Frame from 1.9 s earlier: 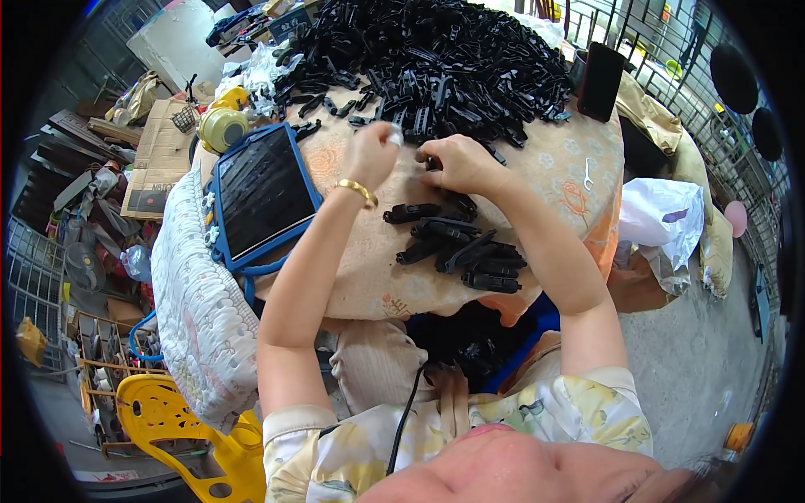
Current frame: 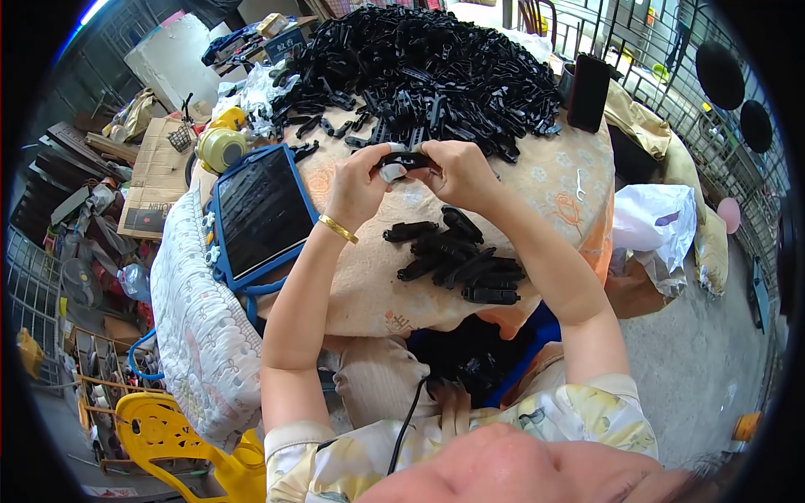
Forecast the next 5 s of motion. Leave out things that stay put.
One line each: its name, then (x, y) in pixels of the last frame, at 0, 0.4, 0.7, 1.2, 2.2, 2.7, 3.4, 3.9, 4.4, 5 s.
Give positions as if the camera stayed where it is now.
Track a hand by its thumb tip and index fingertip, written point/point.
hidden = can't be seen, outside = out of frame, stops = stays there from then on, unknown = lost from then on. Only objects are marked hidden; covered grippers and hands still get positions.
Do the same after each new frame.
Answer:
black plastic clip: (405, 160) (408, 166) (410, 163) (424, 225) (434, 223) (434, 223) (434, 223) (434, 223) (434, 223) hidden
black plastic clip: hidden hidden hidden hidden (408, 146) (414, 154) (411, 152) (411, 154) (414, 156) (424, 198)
left hand: (395, 173)/(396, 154) (391, 177)/(397, 153) (395, 173)/(397, 151) (425, 236)/(430, 219) (385, 145)/(391, 140) (400, 151)/(395, 138) (405, 164)/(402, 145) (403, 165)/(400, 147) (398, 166)/(397, 145) (381, 150)/(376, 141)
right hand: (412, 175)/(422, 162) (415, 178)/(419, 162) (418, 175)/(424, 162) (404, 193)/(397, 181) (419, 151)/(418, 137) (418, 160)/(415, 140) (414, 173)/(415, 141) (419, 168)/(420, 149) (425, 166)/(423, 155) (433, 202)/(436, 191)

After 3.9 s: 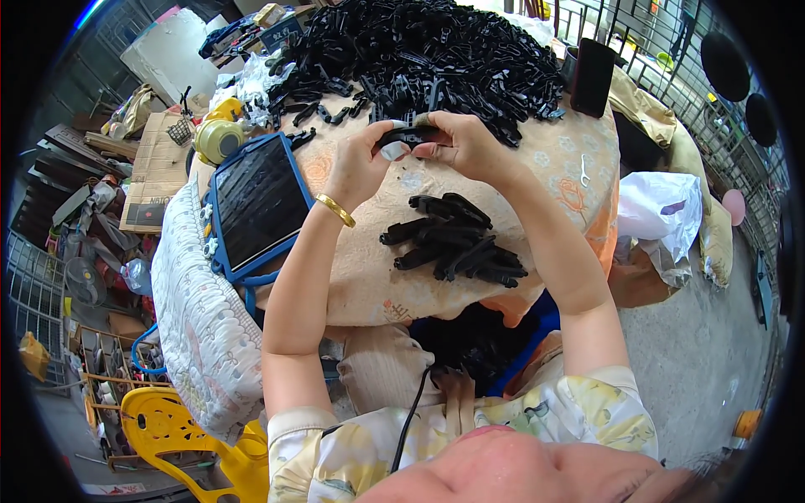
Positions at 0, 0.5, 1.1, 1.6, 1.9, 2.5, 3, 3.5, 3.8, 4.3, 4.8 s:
black plastic clip: (409, 136) (412, 137) (424, 181) (478, 216) stops
black plastic clip: hidden hidden hidden hidden hidden (402, 132) (400, 133) (404, 136) (410, 133) (413, 137) (423, 161)
left hand: (401, 147)/(398, 129) (397, 149)/(396, 128) (379, 133)/(374, 123) (401, 144)/(405, 142) (374, 148)/(385, 130) (402, 146)/(407, 129) (406, 143)/(408, 126) (406, 146)/(401, 127) (405, 139)/(399, 118) (402, 147)/(397, 128) (411, 172)/(414, 154)
right hand: (418, 150)/(419, 131) (424, 148)/(422, 137) (434, 185)/(437, 174) (421, 173)/(432, 156) (430, 172)/(430, 158) (426, 128)/(421, 114) (424, 120)/(416, 111) (416, 143)/(418, 136) (420, 143)/(418, 116) (422, 150)/(420, 130) (426, 138)/(422, 127)

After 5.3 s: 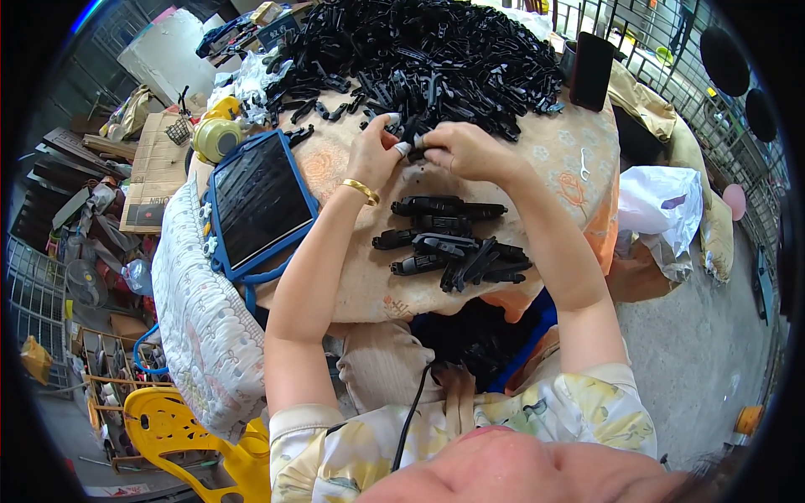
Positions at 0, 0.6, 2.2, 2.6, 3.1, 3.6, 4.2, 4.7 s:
black plastic clip: hidden (410, 137) (409, 139) (406, 142) (444, 192) stops
black plastic clip: hidden hidden hidden hidden hidden (372, 122) (411, 139) (413, 136)
left hand: (404, 146)/(393, 122) (401, 140)/(406, 133) (402, 148)/(402, 126) (409, 156)/(410, 138) (419, 153)/(405, 129) (368, 138)/(375, 127) (397, 141)/(414, 135) (411, 150)/(410, 134)
right hand: (430, 160)/(423, 150) (422, 136)/(419, 128) (419, 152)/(426, 135) (428, 133)/(429, 114) (489, 109)/(489, 102) (490, 113)/(482, 101) (427, 135)/(414, 109) (421, 148)/(416, 128)

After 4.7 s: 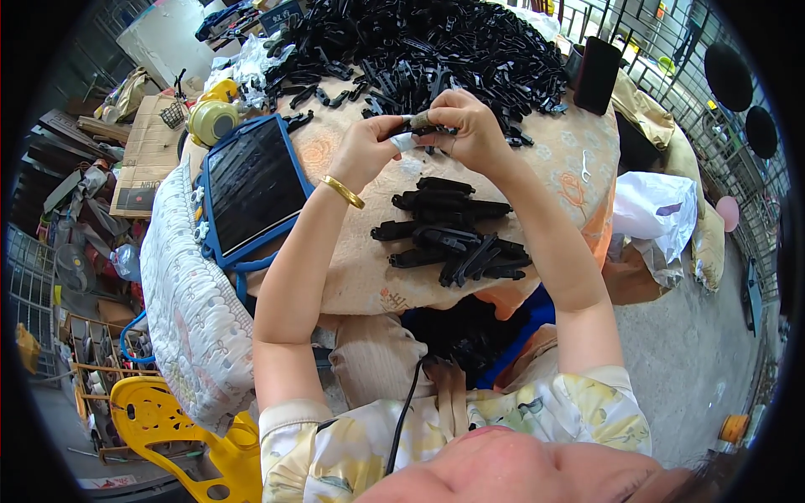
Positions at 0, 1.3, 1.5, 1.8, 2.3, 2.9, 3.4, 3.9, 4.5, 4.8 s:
black plastic clip: (415, 127) (446, 186) (448, 188) (448, 188) (448, 188) (448, 188) (448, 188) (448, 188) hidden hidden
black plastic clip: hidden hidden hidden hidden (409, 126) (410, 126) (415, 125) (409, 125) (458, 193) hidden
left hand: (411, 141)/(411, 125) (447, 199)/(453, 175) (418, 144)/(427, 132) (405, 141)/(415, 120) (391, 112)/(405, 119) (412, 137)/(408, 111) (412, 138)/(405, 115) (408, 135)/(402, 119) (439, 157)/(448, 157) (419, 146)/(425, 136)
right hand: (422, 140)/(419, 119) (495, 79)/(504, 82) (478, 116)/(490, 103) (479, 99)/(479, 84) (423, 123)/(417, 119) (421, 145)/(419, 120) (419, 141)/(420, 121) (415, 147)/(416, 125) (501, 116)/(498, 112) (492, 112)/(493, 101)

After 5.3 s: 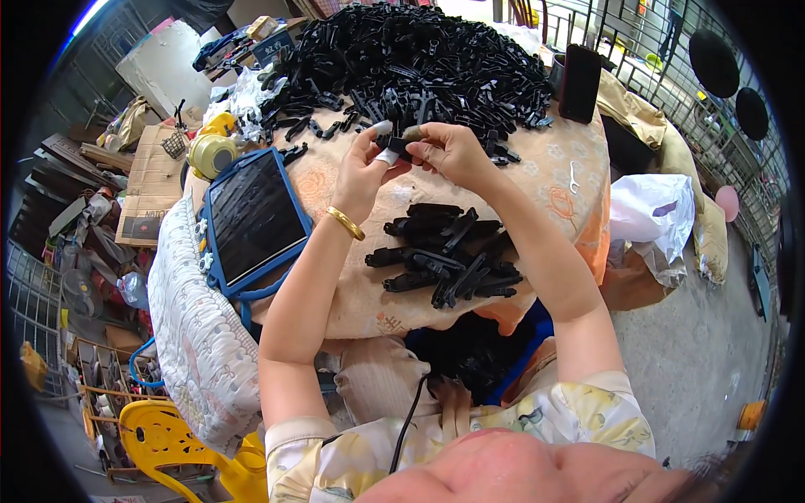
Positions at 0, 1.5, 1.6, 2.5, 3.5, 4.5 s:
black plastic clip: (398, 145) (400, 151) (401, 152) (448, 216) stops
black plastic clip: hidden hidden hidden (399, 132) (397, 147) (397, 150)
left hand: (391, 152)/(393, 137) (399, 160)/(394, 142) (399, 161)/(394, 143) (397, 145)/(401, 139) (399, 164)/(397, 142) (403, 163)/(400, 148)
right hand: (410, 149)/(403, 142) (414, 167)/(414, 149) (416, 160)/(415, 145) (443, 129)/(435, 104) (410, 166)/(408, 131) (422, 147)/(419, 132)

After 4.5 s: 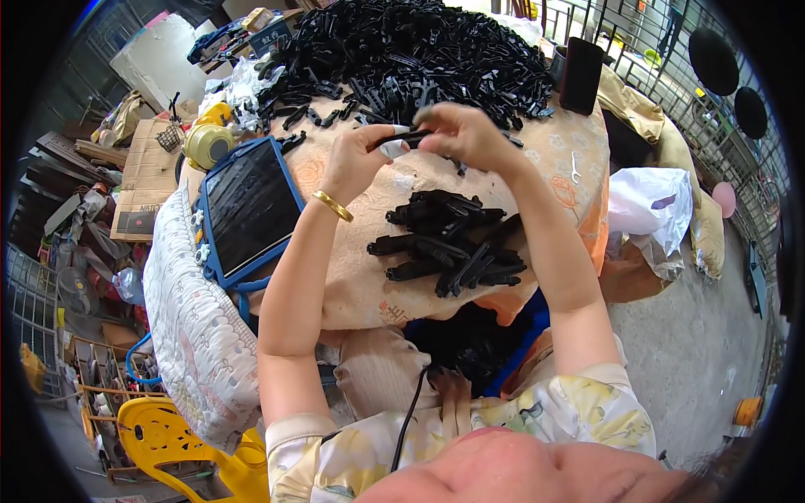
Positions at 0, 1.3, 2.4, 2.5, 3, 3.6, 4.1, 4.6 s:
black plastic clip: (402, 137) (435, 221) (435, 221) (435, 221) hidden hidden hidden hidden
black plastic clip: hidden (400, 130) (415, 129) (416, 127) (461, 206) hidden hidden hidden
black plastic clip: hidden hidden hidden hidden hidden (411, 134) (421, 150) (419, 153)
left hand: (409, 151)/(406, 135) (413, 129)/(407, 123) (416, 139)/(409, 121) (416, 140)/(410, 122) (450, 207)/(452, 187) (415, 138)/(413, 122) (403, 147)/(409, 135) (416, 154)/(421, 140)
right hand: (428, 134)/(425, 119) (473, 127)/(473, 111) (429, 142)/(425, 129) (427, 142)/(423, 128) (486, 126)/(491, 120) (438, 145)/(430, 135) (483, 163)/(486, 153) (434, 161)/(432, 142)

